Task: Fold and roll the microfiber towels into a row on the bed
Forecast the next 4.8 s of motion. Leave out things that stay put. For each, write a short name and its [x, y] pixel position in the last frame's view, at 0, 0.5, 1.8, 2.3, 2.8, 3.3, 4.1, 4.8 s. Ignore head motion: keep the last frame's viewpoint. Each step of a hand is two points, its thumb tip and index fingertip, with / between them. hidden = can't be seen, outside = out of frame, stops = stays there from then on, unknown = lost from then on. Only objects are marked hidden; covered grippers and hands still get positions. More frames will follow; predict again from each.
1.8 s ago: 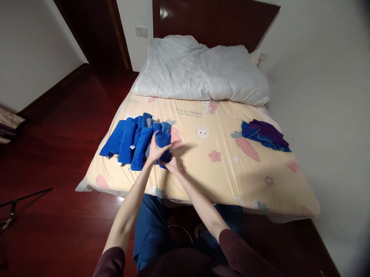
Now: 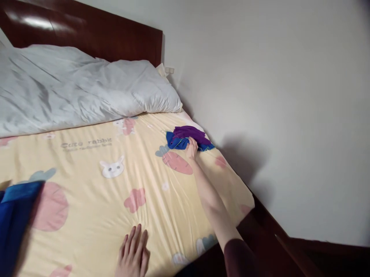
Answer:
blue microfiber towel with green trim: [182, 143] [232, 115] outside hidden hidden hidden hidden outside
right hand: [190, 144]/[189, 139] [283, 87]/[289, 61] unknown

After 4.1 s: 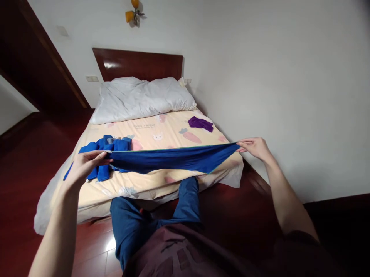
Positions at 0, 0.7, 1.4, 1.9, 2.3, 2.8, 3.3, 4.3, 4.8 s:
blue microfiber towel with green trim: [171, 159] [177, 138] [172, 151] [173, 156] [173, 157] [172, 157] [172, 160] [171, 157] [171, 157]
left hand: [109, 149]/[108, 153] [135, 121]/[134, 125] [146, 168]/[146, 170] [143, 179]/[144, 180] [143, 186]/[146, 184] [145, 153]/[145, 152] [141, 147]/[140, 148] [151, 149]/[148, 145] [153, 148]/[149, 145]
right hand: [234, 143]/[236, 143] [221, 119]/[222, 118] unknown

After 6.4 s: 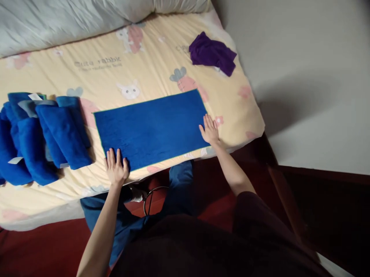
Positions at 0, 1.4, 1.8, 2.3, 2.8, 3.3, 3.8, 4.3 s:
left hand: [127, 158]/[119, 147] [123, 175]/[114, 163] [116, 209]/[118, 199] [105, 220]/[94, 214] [106, 218]/[94, 213] [125, 147]/[127, 143] [152, 103]/[154, 99] [152, 101]/[151, 97]
right hand: [199, 125]/[202, 115] [204, 142]/[207, 131] [175, 172]/[174, 168] [169, 168]/[169, 169] [165, 157]/[165, 160] [167, 157]/[166, 158] stops

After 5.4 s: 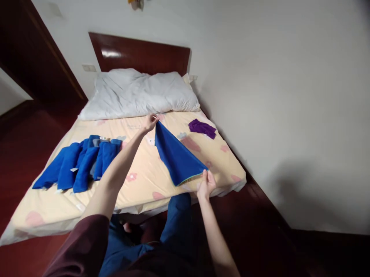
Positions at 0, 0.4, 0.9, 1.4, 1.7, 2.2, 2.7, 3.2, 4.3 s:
blue microfiber towel with green trim: [178, 156] [175, 135] [150, 141] [155, 147] [163, 160] [159, 203] [157, 139] [154, 167] [155, 179]
left hand: [158, 119]/[158, 119] [129, 97]/[129, 96] [52, 107]/[58, 102] [90, 119]/[90, 121] [98, 151]/[100, 146] [105, 182]/[110, 176] [111, 138]/[113, 134] [127, 186]/[125, 183] [128, 185]/[125, 184]
right hand: [205, 170]/[203, 171] [228, 131]/[229, 128] [207, 119]/[211, 115] [207, 130]/[212, 128] [218, 157]/[222, 150] [213, 177]/[215, 172] [194, 140]/[196, 138] [176, 178]/[180, 180] [179, 186]/[184, 185]

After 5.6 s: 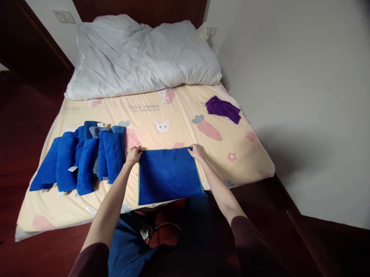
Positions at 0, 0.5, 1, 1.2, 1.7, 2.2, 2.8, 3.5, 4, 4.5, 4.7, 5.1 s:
blue microfiber towel with green trim: [169, 175] [168, 170] [168, 166] stops
left hand: [142, 152]/[142, 151] [139, 148]/[139, 148] [140, 145]/[140, 144] [139, 145]/[138, 144] [140, 196]/[139, 193] [135, 194]/[137, 193] [137, 194]/[137, 195] [154, 170]/[151, 160] [172, 166]/[171, 157] [153, 152]/[147, 144] [158, 158]/[155, 149] [152, 154]/[148, 145]
right hand: [188, 149]/[188, 148] [189, 144]/[190, 143] [187, 142]/[186, 142] [188, 142]/[188, 140] [201, 174]/[200, 171] [200, 179]/[198, 180] [200, 183]/[199, 184] [180, 169]/[182, 161] unknown

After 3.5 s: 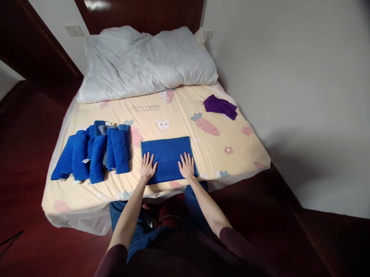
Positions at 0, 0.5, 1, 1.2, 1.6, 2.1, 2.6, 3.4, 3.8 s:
left hand: [156, 162]/[152, 153] [172, 158]/[170, 150] [154, 146]/[149, 139] [159, 151]/[156, 144] [154, 148]/[149, 141] [155, 150]/[149, 142] [152, 173]/[150, 163] [141, 201]/[143, 196] [142, 189]/[148, 180]

